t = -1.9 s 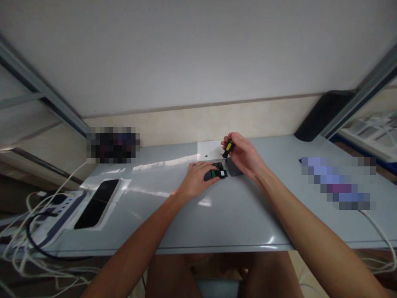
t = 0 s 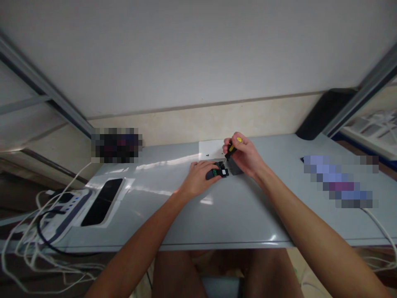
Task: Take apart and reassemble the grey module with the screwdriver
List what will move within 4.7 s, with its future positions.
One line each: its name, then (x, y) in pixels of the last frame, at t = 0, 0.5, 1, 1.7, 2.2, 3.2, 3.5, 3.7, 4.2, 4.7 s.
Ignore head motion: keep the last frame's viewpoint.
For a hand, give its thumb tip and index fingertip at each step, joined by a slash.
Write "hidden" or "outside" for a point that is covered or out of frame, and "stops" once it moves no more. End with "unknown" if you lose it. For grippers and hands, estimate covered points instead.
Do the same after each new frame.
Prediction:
left hand: (220, 177)/(220, 171) (220, 177)/(220, 170) (221, 177)/(220, 170) (219, 177)/(218, 170) (220, 177)/(219, 170) (222, 176)/(222, 161) (222, 176)/(222, 162) (223, 175)/(223, 162) (223, 177)/(223, 165) (224, 179)/(223, 167)
right hand: (231, 137)/(234, 143) (232, 133)/(229, 138) (234, 131)/(224, 135) (234, 131)/(227, 139) (234, 131)/(224, 137) (224, 136)/(226, 140) (232, 130)/(224, 135) (224, 140)/(231, 142) (229, 137)/(231, 143) (230, 136)/(226, 143)

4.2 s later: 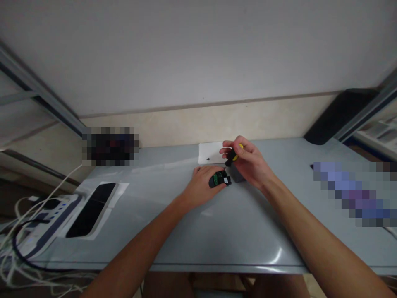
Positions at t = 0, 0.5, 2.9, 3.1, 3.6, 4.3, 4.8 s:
right hand: (233, 144)/(235, 150) (234, 143)/(229, 149) (237, 137)/(224, 152) (237, 138)/(225, 152) (237, 140)/(225, 152) (235, 141)/(228, 147) (238, 137)/(230, 143)

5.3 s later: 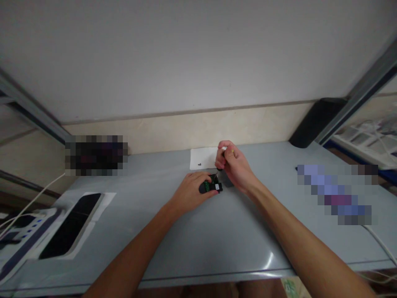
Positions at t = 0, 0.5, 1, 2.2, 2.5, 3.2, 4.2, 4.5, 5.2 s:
black and yellow screwdriver: (223, 160) (228, 161) (229, 162) (222, 158) (229, 160) (232, 151) (224, 156) stops
left hand: (217, 193)/(212, 185) (217, 193)/(212, 185) (216, 194)/(212, 185) (217, 194)/(211, 181) (219, 194)/(215, 183) (220, 195)/(217, 184) (200, 174)/(202, 175) stops
right hand: (225, 144)/(220, 150) (226, 145)/(227, 153) (227, 143)/(228, 151) (227, 141)/(219, 148) (224, 145)/(224, 150) (238, 137)/(235, 144) (230, 140)/(226, 149) stops

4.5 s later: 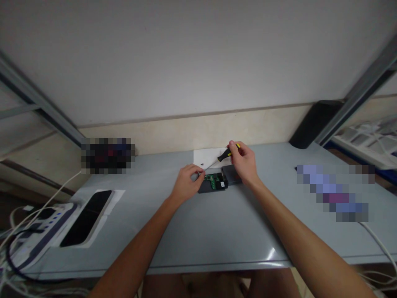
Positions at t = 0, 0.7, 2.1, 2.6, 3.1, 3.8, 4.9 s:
black and yellow screwdriver: (225, 155) (225, 155) (219, 160) (215, 161) (207, 158) (205, 160) (208, 158)
right hand: (229, 141)/(226, 149) (230, 140)/(227, 148) (219, 148)/(220, 154) (213, 152)/(213, 155) (201, 148)/(203, 151) (203, 146)/(202, 151) (212, 141)/(203, 147)

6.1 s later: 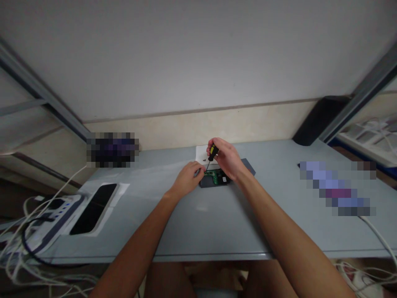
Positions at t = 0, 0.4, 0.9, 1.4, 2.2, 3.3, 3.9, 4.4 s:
black and yellow screwdriver: (212, 154) (214, 152) (211, 155) (214, 151) (239, 164) (221, 172) (227, 175) (236, 180)
grey module cover: (246, 167) (246, 167) (246, 167) (239, 167) (230, 168) (210, 174) (214, 175) (214, 175)
left hand: (204, 170)/(206, 174) (204, 170)/(205, 174) (204, 171)/(206, 175) (204, 170)/(206, 174) (206, 191)/(209, 168) (215, 187)/(215, 169) stops
right hand: (213, 137)/(210, 143) (217, 135)/(210, 140) (206, 142)/(204, 141) (208, 142)/(208, 140) (232, 175)/(224, 164) (208, 176)/(209, 178) unknown

